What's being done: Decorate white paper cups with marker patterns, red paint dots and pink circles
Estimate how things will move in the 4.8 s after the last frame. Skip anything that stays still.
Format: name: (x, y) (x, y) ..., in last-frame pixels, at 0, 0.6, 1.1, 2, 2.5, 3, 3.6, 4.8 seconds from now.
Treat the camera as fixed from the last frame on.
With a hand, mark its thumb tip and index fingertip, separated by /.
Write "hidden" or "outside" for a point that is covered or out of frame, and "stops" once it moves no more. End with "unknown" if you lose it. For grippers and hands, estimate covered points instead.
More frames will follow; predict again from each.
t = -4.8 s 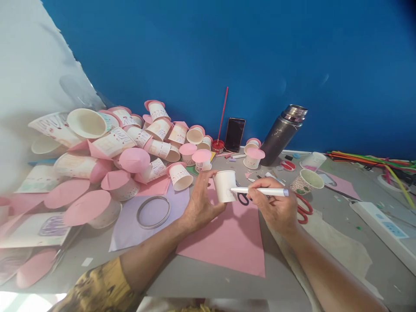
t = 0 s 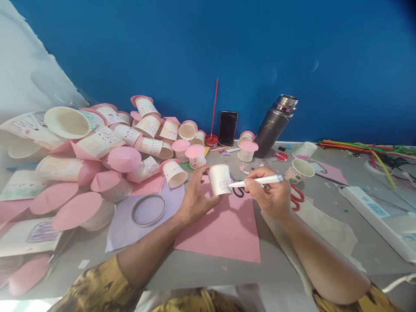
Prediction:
white paper cup: (220, 179) (227, 185) (232, 199) (226, 170) (219, 171) (208, 162) (210, 179) (208, 190)
white marker with pale blue end: (255, 182) (256, 167) (253, 171) (255, 171) (247, 180) (233, 178) (225, 186) (225, 186)
white marker with purple end: hidden hidden hidden hidden (266, 177) (266, 177) (258, 175) (241, 178)
left hand: (220, 193)/(212, 169) (223, 193)/(223, 171) (229, 208)/(229, 175) (228, 194)/(209, 162) (215, 183)/(210, 156) (210, 176)/(197, 149) (209, 190)/(203, 169) (210, 202)/(207, 176)
right hand: (247, 179)/(249, 185) (247, 168)/(243, 165) (243, 173)/(241, 170) (241, 172)/(244, 168) (229, 185)/(233, 176) (234, 189)/(226, 176) (270, 179)/(267, 178) (242, 176)/(240, 176)

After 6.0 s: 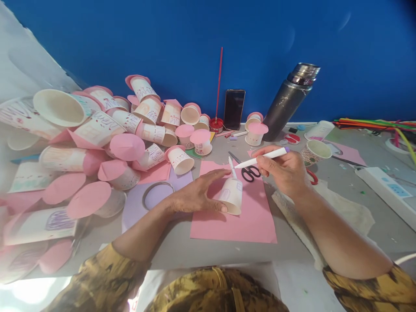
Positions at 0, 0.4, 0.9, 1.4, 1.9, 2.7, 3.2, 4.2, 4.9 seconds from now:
white paper cup: (230, 196) (225, 179) (222, 173) (222, 173) (223, 170) (225, 167) (225, 166) (228, 172) (224, 171)
white marker with purple end: (262, 158) (263, 163) (250, 177) (249, 176) (254, 170) (266, 165) (273, 162) (255, 155) (256, 171)
left hand: (229, 212)/(234, 173) (220, 194)/(226, 161) (219, 188)/(221, 159) (218, 189)/(222, 159) (220, 187)/(219, 158) (222, 186)/(217, 156) (224, 183)/(215, 155) (223, 191)/(223, 158) (216, 187)/(221, 157)
right hand: (256, 158)/(253, 158) (257, 161)/(255, 164) (243, 178)/(243, 179) (244, 178)/(242, 179) (248, 173)/(247, 176) (254, 169)/(252, 172) (259, 163)/(257, 169) (240, 180)/(241, 152) (247, 175)/(243, 175)

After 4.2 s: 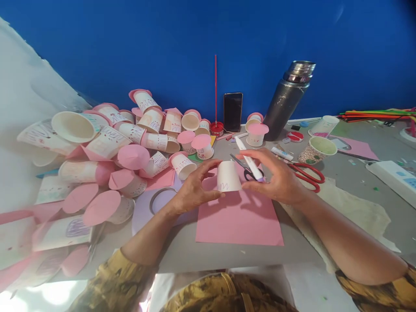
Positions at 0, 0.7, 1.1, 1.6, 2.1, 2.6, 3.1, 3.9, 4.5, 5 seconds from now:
white marker with purple end: (249, 159) (254, 175) (256, 174) (261, 171) (265, 168) (248, 157) (242, 165) (259, 175) (264, 172) (269, 168)
left hand: (224, 194)/(224, 162) (218, 191)/(221, 161) (221, 191)/(218, 161) (222, 190)/(216, 162) (223, 188)/(216, 160) (227, 193)/(221, 160) (226, 196)/(225, 160) (224, 192)/(219, 161) (226, 192)/(219, 160) (223, 189)/(215, 157)
right hand: (240, 183)/(240, 156) (246, 178)/(242, 178) (250, 175)/(247, 177) (254, 170)/(251, 175) (260, 166)/(254, 173) (239, 194)/(240, 150) (235, 198)/(235, 156) (249, 178)/(245, 179) (255, 172)/(250, 177) (261, 167)/(254, 172)

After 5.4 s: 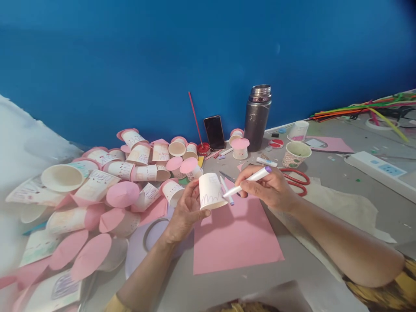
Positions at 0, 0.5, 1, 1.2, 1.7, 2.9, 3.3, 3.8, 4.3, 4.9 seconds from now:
white paper cup: (212, 192) (214, 191) (215, 192) (215, 192) (202, 196) (208, 189) (204, 187) (205, 187) (207, 192) (209, 193)
white marker with purple end: (248, 182) (247, 182) (248, 180) (245, 186) (245, 168) (231, 181) (230, 189) stops
left hand: (212, 211)/(202, 180) (214, 213)/(204, 181) (215, 213)/(205, 181) (215, 213)/(205, 180) (198, 212)/(207, 186) (208, 204)/(198, 180) (207, 200)/(193, 180) (207, 197)/(191, 183) (210, 199)/(196, 186) (213, 202)/(198, 188)
right hand: (239, 183)/(237, 189) (239, 183)/(236, 188) (241, 180)/(237, 185) (237, 188)/(235, 193) (237, 172)/(234, 168) (241, 188)/(224, 178) (240, 190)/(224, 183) (240, 171)/(238, 174) (240, 168)/(238, 172) (238, 169)/(238, 178)

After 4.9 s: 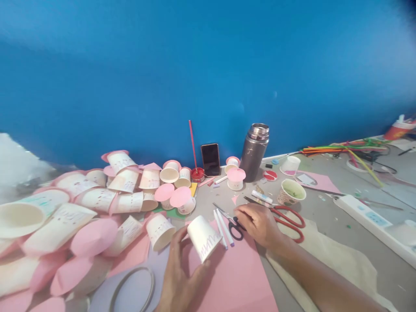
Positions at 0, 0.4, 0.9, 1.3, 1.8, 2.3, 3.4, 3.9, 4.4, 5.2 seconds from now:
white paper cup: (204, 238) (199, 238) (195, 235) (193, 231) (173, 228) (167, 229) (168, 233) stops
long red paintbrush: (193, 146) (193, 146) (194, 148) (222, 149) (254, 165) (258, 180) (252, 190) stops
left hand: (208, 253)/(191, 229) (202, 252)/(187, 227) (201, 250)/(187, 225) (194, 245)/(182, 222) (174, 252)/(157, 216) (159, 260)/(160, 212) (159, 271)/(168, 215) (159, 267)/(168, 214) (158, 268)/(167, 213) (160, 272)/(169, 214)
right hand: (237, 210)/(236, 220) (218, 181)/(220, 180) (189, 152)/(194, 150) (215, 149)/(216, 153) (229, 176)/(226, 181) (237, 180)/(235, 185) (227, 199)/(225, 200) stops

